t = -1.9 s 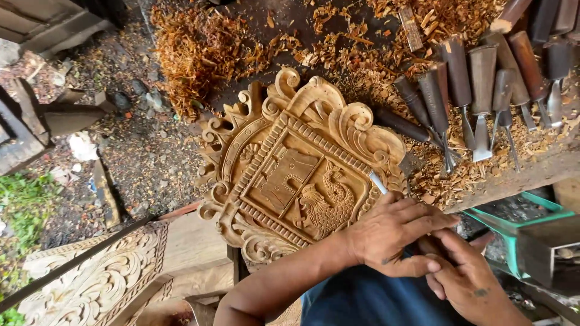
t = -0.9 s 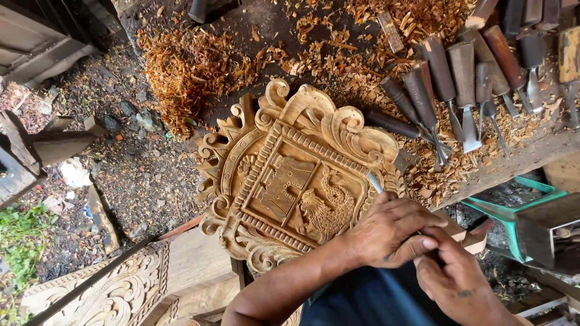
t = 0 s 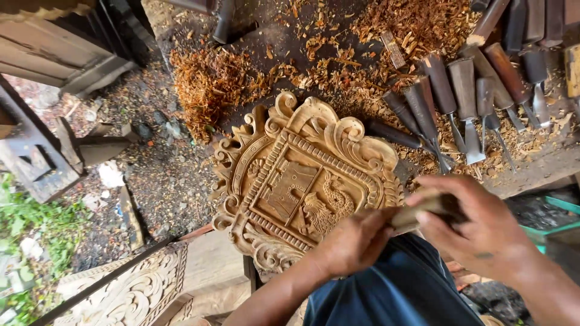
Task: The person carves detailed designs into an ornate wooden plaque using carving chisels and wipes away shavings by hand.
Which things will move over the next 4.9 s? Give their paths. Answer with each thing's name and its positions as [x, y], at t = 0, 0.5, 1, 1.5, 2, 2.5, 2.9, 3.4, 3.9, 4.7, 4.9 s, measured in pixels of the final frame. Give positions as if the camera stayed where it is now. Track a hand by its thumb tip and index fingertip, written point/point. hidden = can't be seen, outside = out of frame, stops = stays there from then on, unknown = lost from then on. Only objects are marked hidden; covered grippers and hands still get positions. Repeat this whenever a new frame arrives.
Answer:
wooden-handled carving chisel: [406, 217] [340, 168] [349, 157] [354, 142] [362, 122] [431, 221] [418, 236] [405, 232] [419, 224] [413, 119] [379, 107]
left hand: [388, 232]/[394, 209] [359, 171]/[360, 158] [359, 162]/[344, 139] [361, 157]/[343, 120] [376, 152]/[371, 140] [418, 227]/[422, 207] [426, 257]/[442, 209] [409, 254]/[425, 206] [435, 247]/[432, 199] [304, 175]/[305, 171] [267, 173]/[250, 157]
right hand: [422, 217]/[422, 178] [311, 151]/[281, 122] [298, 115]/[257, 96] [295, 111]/[277, 104] [337, 60]/[302, 52] [457, 227]/[436, 217] [433, 257]/[422, 226] [420, 262]/[414, 240] [446, 247]/[425, 228] [429, 108]/[404, 98] [389, 101]/[378, 81]

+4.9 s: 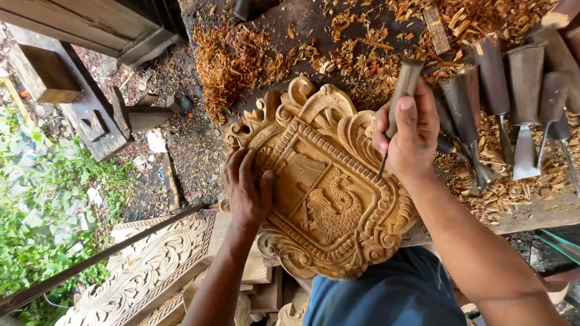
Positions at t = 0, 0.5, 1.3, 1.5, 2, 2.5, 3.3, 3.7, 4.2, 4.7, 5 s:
wooden-handled carving chisel: [399, 109] [401, 107] [414, 111] [403, 109] [416, 122] [418, 106] [451, 100] [467, 187] [484, 256] [463, 249] [460, 258]
ornate carved wooden plaque: [317, 181] [316, 179] [317, 176] [315, 178] [313, 178] [317, 181] [319, 182] [317, 188] [323, 192] stops
left hand: [266, 170]/[250, 150] [270, 170]/[252, 150] [274, 170]/[253, 149] [274, 170]/[252, 149] [275, 170]/[250, 148] [274, 170]/[250, 148] [273, 169]/[249, 147] [270, 176]/[255, 160] [459, 270]/[461, 243] [469, 272]/[478, 228] [473, 259]/[478, 224]
right hand: [411, 102]/[401, 75] [412, 100]/[407, 75] [412, 126]/[414, 89] [406, 113]/[411, 81] [408, 148]/[421, 103] [426, 111]/[419, 83] [452, 107]/[437, 89] [472, 195]/[454, 169] [512, 268]/[507, 239] [480, 275]/[465, 238] [483, 285]/[459, 237]

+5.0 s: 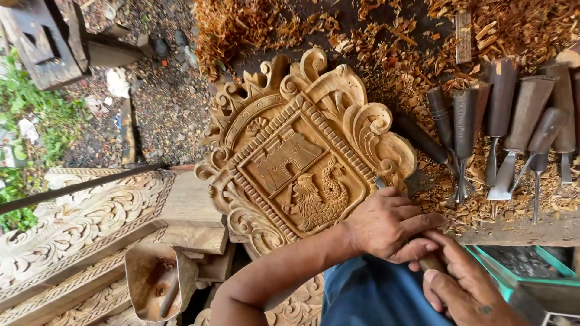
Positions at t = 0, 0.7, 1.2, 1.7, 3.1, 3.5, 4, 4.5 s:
wooden-handled carving chisel: [419, 246] [416, 249] [414, 250] [413, 248] [372, 244] [365, 248] [342, 261] [324, 278]
ornate carved wooden plaque: [306, 165] [306, 165] [306, 165] [306, 165] [291, 169] [299, 162] [299, 151] [307, 149]
left hand: [433, 247]/[444, 216] [428, 247]/[435, 221] [421, 250]/[434, 218] [417, 248]/[430, 215] [371, 259]/[358, 238] [369, 263]/[358, 241] [337, 279]/[332, 255] [318, 294]/[320, 271]
right hand: [432, 274]/[420, 229] [431, 286]/[427, 248] [428, 292]/[425, 251] [425, 287]/[421, 247] [371, 153]/[367, 132] [364, 125]/[352, 110] [382, 109]/[370, 107] [396, 109]/[384, 106]

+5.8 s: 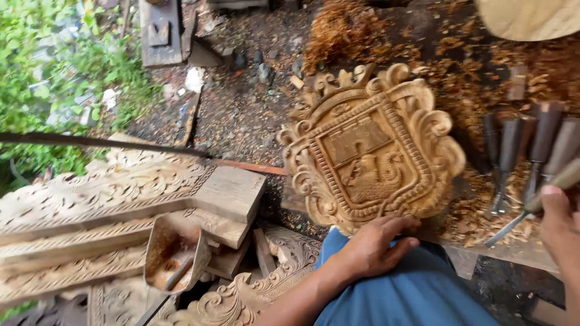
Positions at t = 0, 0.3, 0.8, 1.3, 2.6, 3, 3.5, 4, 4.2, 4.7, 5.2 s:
wooden-handled carving chisel: [542, 199] [526, 176] [525, 146] [525, 146] [525, 146] [525, 146] [525, 146] [525, 146] [525, 146] [538, 166] [430, 104]
ornate carved wooden plaque: [367, 154] [345, 156] [355, 153] stops
left hand: [415, 244]/[417, 224] [416, 242]/[416, 224] [494, 187]/[494, 170] [468, 160]/[480, 129] [422, 237]/[426, 225] [412, 256]/[422, 243] [390, 247]/[397, 235] [418, 250]/[420, 236] [431, 254]/[432, 242] [389, 219]/[389, 210] [411, 78]/[419, 68]
right hand: [547, 188]/[547, 189] [518, 176]/[556, 152] outside [550, 214]/[555, 208] [483, 251]/[488, 256] [474, 272]/[479, 272] [529, 202]/[528, 197] [541, 165]/[541, 161] [518, 159]/[552, 123] [543, 170]/[538, 160] [427, 100]/[424, 86]

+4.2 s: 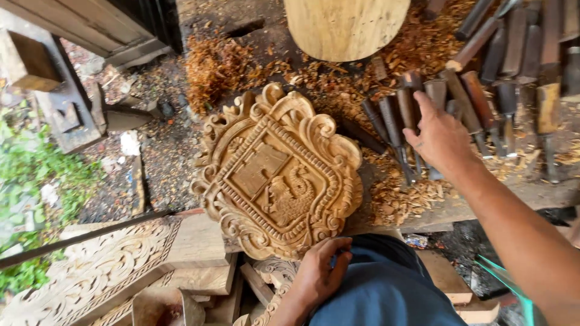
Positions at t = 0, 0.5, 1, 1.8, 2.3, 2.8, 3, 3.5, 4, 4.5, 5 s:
wooden-handled carving chisel: [409, 122] [418, 137] [297, 117] [294, 114] [294, 112] [298, 112] [301, 115] [307, 116] [312, 116] [311, 108] [322, 110]
left hand: [348, 255]/[348, 241] [300, 237]/[299, 227] [275, 98]/[282, 83] [287, 104]/[285, 90] [288, 104]/[285, 91] [295, 101]/[291, 91] [297, 103]/[292, 91] [305, 107]/[304, 93] [313, 110]/[314, 94] [313, 99]/[310, 84] [322, 105]/[321, 84]
right hand: [406, 132]/[421, 91] [423, 140]/[421, 128] [291, 117]/[290, 100] [292, 116]/[293, 93] [294, 113]/[292, 90] [299, 115]/[295, 91] [303, 118]/[300, 92] [306, 114]/[306, 91] [310, 112]/[310, 89] [315, 107]/[318, 87] [327, 112]/[334, 91]

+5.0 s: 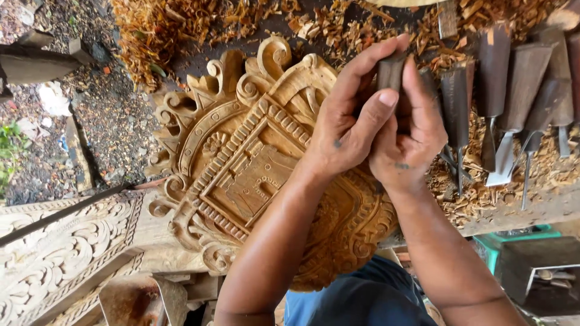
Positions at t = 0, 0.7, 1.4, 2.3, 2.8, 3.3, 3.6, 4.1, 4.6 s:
wooden-handled carving chisel: [387, 104] [396, 113] [405, 125] [428, 127] [416, 135] [411, 138] [416, 137] [425, 154] [489, 128]
left hand: [388, 94]/[386, 53] [397, 104]/[397, 55] [410, 115]/[413, 69] [424, 133]/[430, 92] [419, 139]/[432, 99] [406, 139]/[423, 97] [414, 141]/[431, 102] [382, 108]/[385, 74] [176, 156]/[171, 151]
right hand: [388, 101]/[409, 66] [397, 106]/[424, 71] [408, 112]/[438, 83] [427, 124]/[466, 105] [415, 137]/[455, 114] [409, 141]/[443, 120] [413, 142]/[449, 125] [430, 167]/[447, 137] [495, 124]/[532, 93]

